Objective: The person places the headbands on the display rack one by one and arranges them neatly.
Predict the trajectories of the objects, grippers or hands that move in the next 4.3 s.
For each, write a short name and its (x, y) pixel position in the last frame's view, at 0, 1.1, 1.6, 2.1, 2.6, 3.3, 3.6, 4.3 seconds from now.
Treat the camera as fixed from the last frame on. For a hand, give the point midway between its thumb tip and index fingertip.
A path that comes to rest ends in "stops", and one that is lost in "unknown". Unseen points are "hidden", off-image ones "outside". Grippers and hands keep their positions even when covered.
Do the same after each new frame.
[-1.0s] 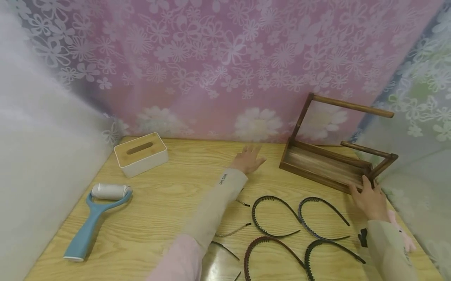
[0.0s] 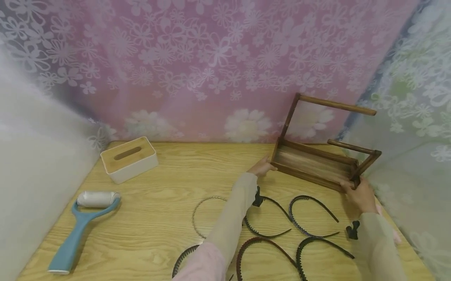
wooden display rack: (316, 159) (267, 160) (245, 163) (233, 166) (232, 168) (235, 167) stops
left hand: (276, 161) (232, 163) (210, 170) (195, 177) (193, 181) (198, 178) stops

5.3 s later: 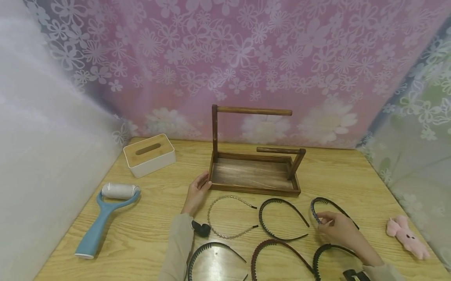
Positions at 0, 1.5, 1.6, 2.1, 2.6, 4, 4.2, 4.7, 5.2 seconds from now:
blue patterned headband: (313, 208) (327, 147) (322, 143) (310, 125) (297, 113) (223, 117) stops
right hand: (321, 219) (329, 151) (325, 146) (313, 126) (300, 112) (227, 118) (226, 119) (231, 137) (250, 182)

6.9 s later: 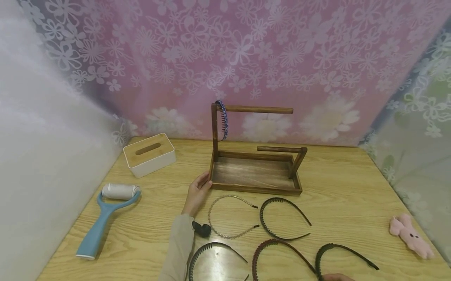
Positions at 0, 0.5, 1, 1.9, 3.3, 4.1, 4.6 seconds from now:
black toothed headband: (319, 256) (327, 226) (340, 200) (331, 124) (242, 119) (225, 118) (225, 119)

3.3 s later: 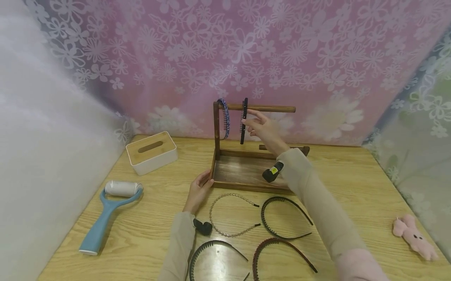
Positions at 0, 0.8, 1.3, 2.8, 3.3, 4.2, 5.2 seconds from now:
black toothed headband: (245, 118) (227, 116) stops
dark speckled headband: (262, 212) (262, 212) (262, 212) (262, 212) (263, 211) (284, 204) (318, 192)
right hand: (249, 114) (232, 114) (233, 126) (270, 219) (272, 231) (291, 207) (322, 191)

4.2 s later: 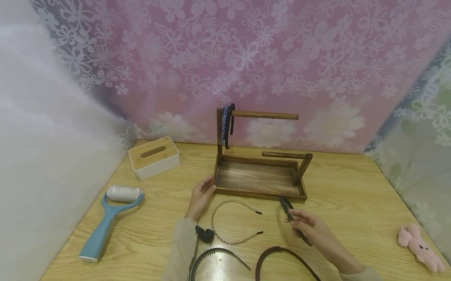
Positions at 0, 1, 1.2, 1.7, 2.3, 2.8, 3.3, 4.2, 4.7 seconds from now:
dark speckled headband: (287, 211) (321, 199) (327, 187) (326, 150) (314, 134) (304, 120) (276, 119) (235, 123) (234, 123)
right hand: (294, 215) (326, 198) (331, 189) (328, 159) (315, 143) (305, 127) (278, 125) (240, 130) (242, 135)

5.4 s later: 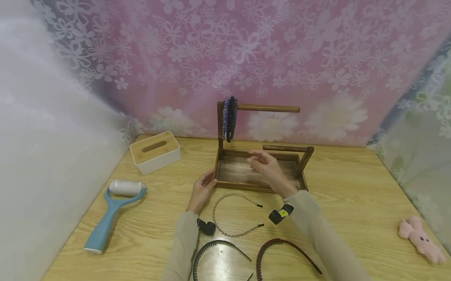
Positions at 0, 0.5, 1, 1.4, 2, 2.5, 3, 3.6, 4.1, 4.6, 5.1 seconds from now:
dark red toothed headband: (261, 250) (261, 250) (261, 250) (261, 250) (261, 247) (263, 232) (271, 211) (305, 210) (315, 201) (332, 169) (329, 145)
right hand: (253, 155) (259, 181) (269, 222) (271, 272) outside (272, 266) (278, 240) (310, 205) (320, 200) (330, 179) (325, 158)

